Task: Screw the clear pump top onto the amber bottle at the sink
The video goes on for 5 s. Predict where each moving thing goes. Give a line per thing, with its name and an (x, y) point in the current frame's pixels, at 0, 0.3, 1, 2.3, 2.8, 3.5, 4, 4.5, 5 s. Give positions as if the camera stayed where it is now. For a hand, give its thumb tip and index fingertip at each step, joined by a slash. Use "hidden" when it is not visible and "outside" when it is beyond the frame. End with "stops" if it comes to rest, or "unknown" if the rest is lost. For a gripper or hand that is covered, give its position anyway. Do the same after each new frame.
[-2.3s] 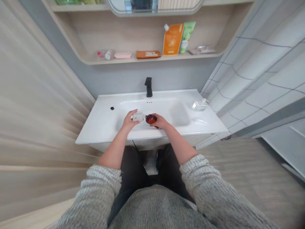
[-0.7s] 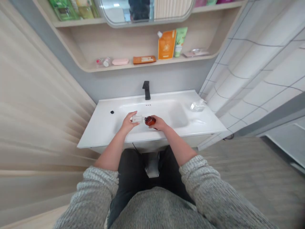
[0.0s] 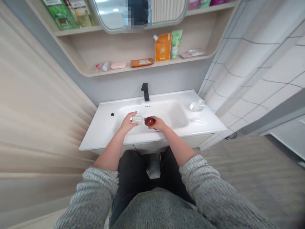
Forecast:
clear square bottle: (137, 120) (137, 119) (138, 118) (140, 114) (142, 112) (145, 109) (148, 107) (151, 105) (153, 104)
left hand: (139, 124)/(138, 113) (139, 123)/(138, 112) (140, 122)/(139, 111) (141, 119)/(143, 107) (142, 117)/(144, 105) (143, 115)/(147, 103) (144, 112)/(151, 102) (147, 110)/(154, 100) (149, 110)/(157, 99)
right hand: (149, 128)/(148, 119) (149, 128)/(149, 119) (149, 127)/(149, 118) (149, 126)/(149, 116) (149, 125)/(149, 116) (149, 123)/(150, 115) (149, 123)/(151, 114) (150, 121)/(151, 112) (150, 120)/(152, 112)

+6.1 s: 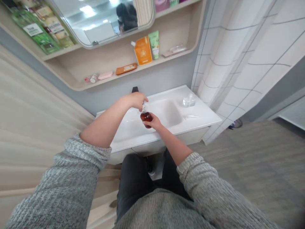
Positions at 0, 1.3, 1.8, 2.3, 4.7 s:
amber bottle: (147, 119) (145, 121) (146, 121) (146, 119) (199, 104)
clear square bottle: (144, 106) (131, 115) (100, 136) stops
left hand: (141, 112)/(148, 102) (132, 121)/(130, 109) (106, 137)/(99, 135) unknown
right hand: (143, 123)/(145, 114) (143, 125)/(144, 116) (143, 124)/(146, 116) (144, 122)/(147, 115) (196, 105)/(207, 98)

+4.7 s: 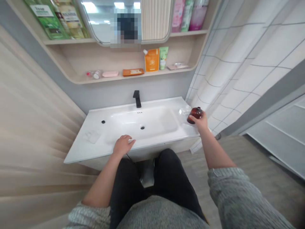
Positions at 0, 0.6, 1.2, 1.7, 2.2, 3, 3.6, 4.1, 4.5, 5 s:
clear square bottle: (92, 136) (92, 136) (92, 136) (92, 136) (92, 136) (98, 134) (137, 132) stops
white pump top with tube: hidden (180, 126) (124, 137) (70, 129) (80, 134) (91, 134) (131, 131) (132, 131) (131, 130) (132, 132)
left hand: (134, 140)/(133, 140) (133, 140)/(132, 139) (125, 135)/(126, 135) (74, 129)/(71, 127) (84, 132)/(82, 131) (97, 132)/(95, 130) (135, 130)/(135, 129) (134, 131)/(135, 129) (133, 132)/(132, 126) (133, 133)/(134, 129)
right hand: (192, 115)/(201, 111) (176, 127)/(176, 125) (123, 138)/(121, 133) (136, 135)/(136, 134) (140, 133)/(139, 132) (139, 133)/(138, 131) (135, 137)/(136, 126) (138, 137)/(136, 127) stops

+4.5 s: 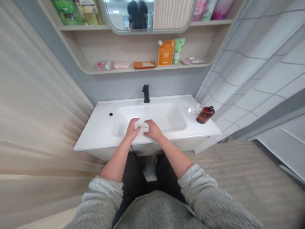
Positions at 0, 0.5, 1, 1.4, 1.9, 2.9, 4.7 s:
right hand: (145, 133)/(143, 123) (145, 133)/(143, 123) (145, 133)/(143, 124) (145, 133)/(143, 124) (145, 133)/(143, 123) (145, 133)/(143, 123) (145, 126)/(143, 123)

